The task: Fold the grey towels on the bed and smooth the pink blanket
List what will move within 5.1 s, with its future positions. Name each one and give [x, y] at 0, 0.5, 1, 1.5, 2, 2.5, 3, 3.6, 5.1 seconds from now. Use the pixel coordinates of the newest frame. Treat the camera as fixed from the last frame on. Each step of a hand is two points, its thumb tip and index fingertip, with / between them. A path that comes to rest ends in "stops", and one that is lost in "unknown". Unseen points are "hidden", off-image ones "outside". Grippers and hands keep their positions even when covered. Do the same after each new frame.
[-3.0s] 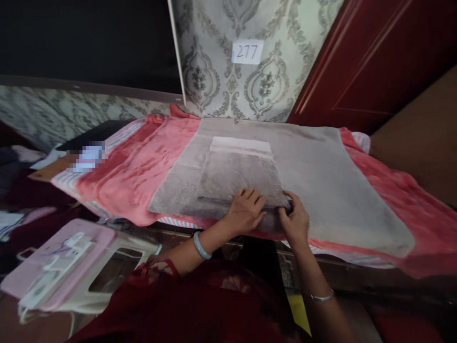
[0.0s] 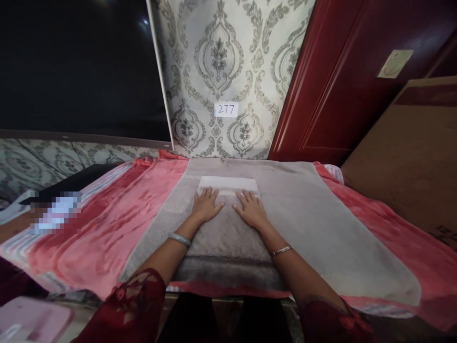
left hand: [223, 204]/[217, 192] [218, 198]/[208, 193] [231, 193]/[229, 186] [211, 186]/[206, 183] [226, 189]/[229, 183] [211, 183]/[208, 180] [200, 186]/[199, 181] [204, 192]/[201, 196] [188, 258]/[184, 259]
right hand: [233, 206]/[237, 194] [236, 203]/[237, 194] [236, 192]/[236, 186] [237, 192]/[237, 186] [229, 188]/[227, 182] [245, 185]/[248, 182] [262, 192]/[263, 187] [256, 195]/[255, 199] [270, 241]/[272, 230]

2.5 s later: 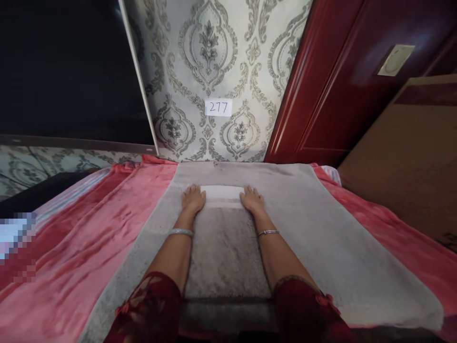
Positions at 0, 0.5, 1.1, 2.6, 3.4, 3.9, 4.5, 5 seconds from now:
folded grey towel with pale striped border: [224, 235] [224, 235] [224, 235] [231, 244] [229, 241] [184, 308] [165, 317] [217, 253]
left hand: [203, 192]/[200, 187] [191, 196]/[190, 189] [196, 204]/[192, 209] [175, 315]/[168, 315] [223, 271]/[218, 255] [125, 330]/[125, 303] [98, 335]/[104, 314] [162, 217]/[162, 209]
right hand: [242, 193]/[245, 188] [262, 201]/[262, 194] [256, 205]/[254, 208] [280, 270]/[280, 254] [282, 276]/[278, 260] [260, 239]/[257, 229] [209, 220]/[213, 217] [268, 206]/[269, 205]

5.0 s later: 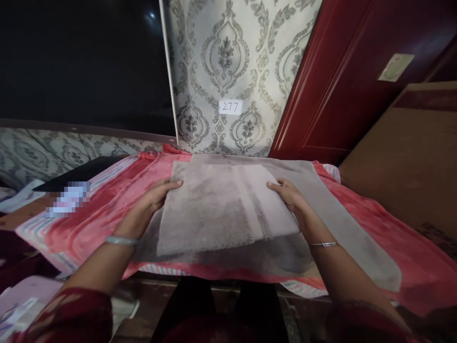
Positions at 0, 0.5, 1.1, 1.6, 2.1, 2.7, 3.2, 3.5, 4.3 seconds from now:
folded grey towel with pale striped border: [223, 204] [234, 214] stops
left hand: [185, 183]/[184, 181] [198, 187]/[194, 186] [227, 195]/[222, 185] [214, 189]/[213, 180] [215, 189]/[214, 184] [201, 193]/[199, 185] [211, 218]/[211, 205] [212, 217]/[212, 204] [262, 232]/[253, 214]

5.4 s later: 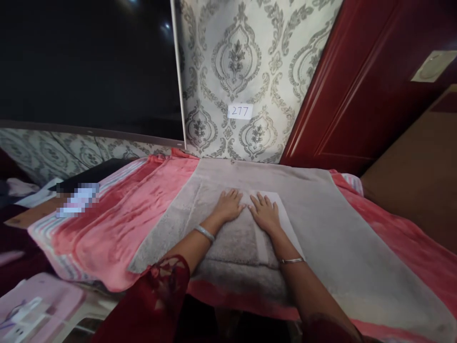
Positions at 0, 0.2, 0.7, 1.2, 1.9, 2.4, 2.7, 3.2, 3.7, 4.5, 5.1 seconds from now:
left hand: [246, 203]/[243, 193] [237, 201]/[233, 192] [219, 187]/[215, 181] [247, 196]/[245, 190] [226, 203]/[224, 193] [238, 226]/[237, 210] [238, 226]/[237, 210] unknown

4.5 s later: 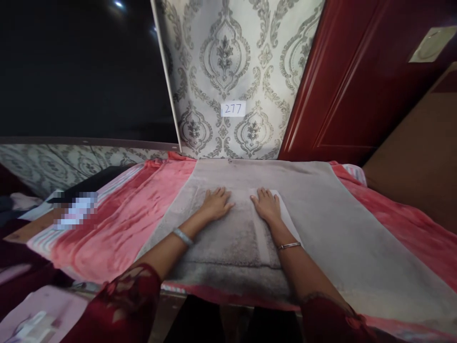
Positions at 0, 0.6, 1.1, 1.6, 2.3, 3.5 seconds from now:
folded grey towel with pale striped border: [236, 227] [236, 227] [236, 227] [236, 227] [236, 227] [214, 238]
left hand: [232, 205]/[230, 195] [212, 201]/[209, 192] [192, 213]/[190, 205] [192, 215]/[192, 202] [191, 232]/[198, 212] [152, 224]/[163, 218]
right hand: [252, 197]/[258, 190] [252, 196]/[258, 190] [255, 198]/[257, 192] [297, 239]/[290, 223] [299, 261]/[284, 242] [242, 296]/[229, 289]

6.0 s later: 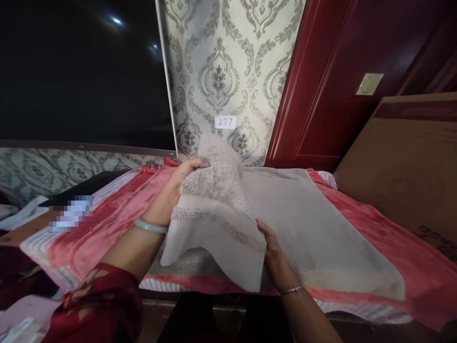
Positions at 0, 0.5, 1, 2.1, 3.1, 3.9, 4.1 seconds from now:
folded grey towel with pale striped border: [216, 208] [230, 218] [227, 217] [225, 216] [229, 204] [229, 214] [229, 214]
left hand: [203, 164]/[209, 159] [203, 204]/[207, 200] [193, 220]/[197, 206] [202, 207]/[203, 198] [202, 212]/[196, 198] [193, 246]/[199, 232] [191, 245]/[199, 233]
right hand: [254, 222]/[245, 225] [256, 220]/[251, 215] [260, 226]/[258, 216] [254, 220]/[250, 208] [258, 217]/[263, 203] [267, 257]/[260, 236] [270, 255]/[262, 237]

